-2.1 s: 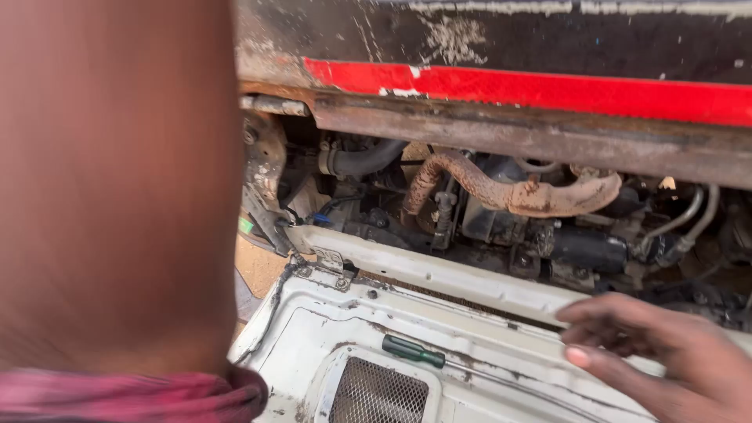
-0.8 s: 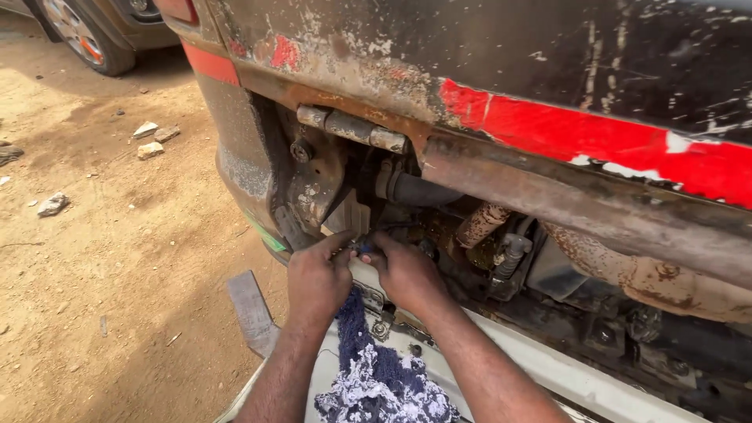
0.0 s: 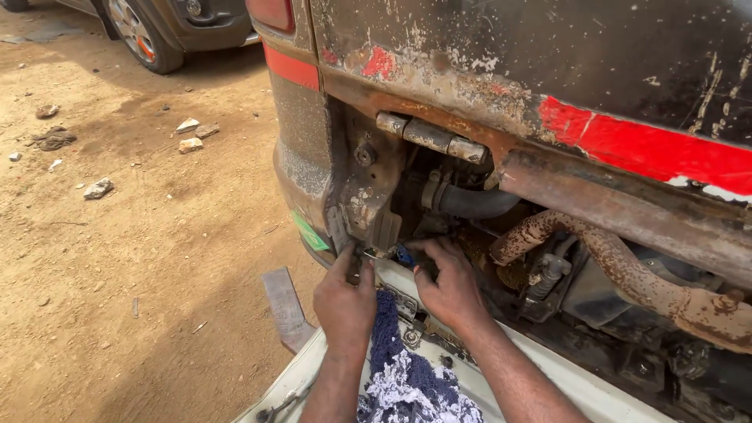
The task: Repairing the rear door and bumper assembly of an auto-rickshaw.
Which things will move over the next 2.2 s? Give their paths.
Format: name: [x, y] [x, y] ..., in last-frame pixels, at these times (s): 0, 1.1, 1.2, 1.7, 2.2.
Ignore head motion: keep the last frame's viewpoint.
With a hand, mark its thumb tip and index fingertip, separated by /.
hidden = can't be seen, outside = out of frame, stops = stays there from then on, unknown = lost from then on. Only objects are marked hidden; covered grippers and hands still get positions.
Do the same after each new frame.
thin wire with pale blue connector: [371, 255] [397, 259] [397, 257] [395, 266] [385, 273]
right hand: [418, 265]/[412, 245] [377, 247]/[373, 249] [375, 246]/[371, 247] [370, 243]/[365, 242] [370, 248]/[359, 242]

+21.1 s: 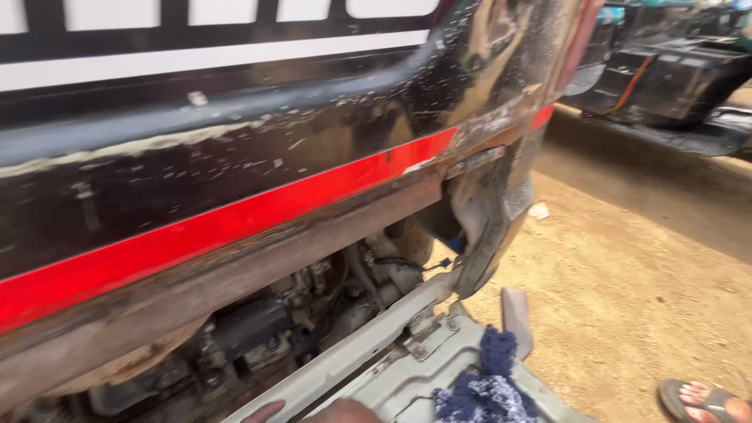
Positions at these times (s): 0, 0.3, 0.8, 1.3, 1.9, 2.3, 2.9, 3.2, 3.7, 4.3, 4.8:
steel wrench: hidden hidden hidden hidden hidden hidden [611, 189] [547, 270] [461, 338] [461, 324] [564, 332]
left hand: [291, 412]/[294, 392] [283, 422]/[279, 395] outside/[286, 402] outside/[288, 415] outside outside/[283, 417] outside/[284, 413] [283, 379]/[290, 366] [308, 326]/[297, 327] [300, 329]/[292, 332] [342, 330]/[344, 323]
right hand: outside/[315, 409] [299, 351]/[273, 348] outside outside [418, 388]/[411, 360] [461, 382]/[450, 372] [645, 208]/[630, 180] [568, 265]/[552, 260] [464, 350]/[460, 321] [460, 333]/[461, 321] [544, 327]/[541, 326]

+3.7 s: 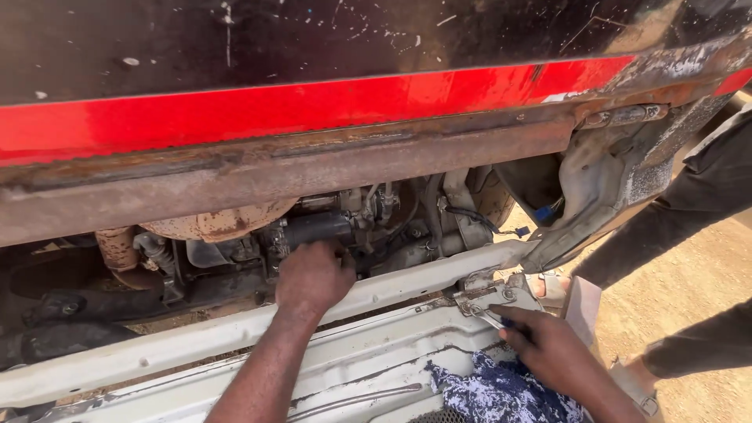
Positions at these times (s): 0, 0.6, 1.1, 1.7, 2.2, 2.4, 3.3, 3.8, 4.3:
steel wrench: [498, 322] [502, 309] [620, 351] [518, 342] [502, 336] [491, 322] [490, 313] [484, 310] [487, 300]
left hand: [351, 263]/[340, 261] [343, 263]/[334, 264] [382, 276]/[386, 270] [474, 314]/[473, 299] [465, 319]/[472, 305] [468, 317]/[472, 306] [459, 310]/[465, 301] [463, 301]/[469, 294] [456, 301]/[460, 297]
right hand: [499, 335]/[501, 306] [498, 317]/[502, 306] [599, 339]/[595, 337] [527, 364]/[533, 356] [518, 367]/[524, 348] [510, 350]/[506, 323] [508, 324]/[493, 301] [497, 334]/[491, 306] [514, 315]/[488, 292]

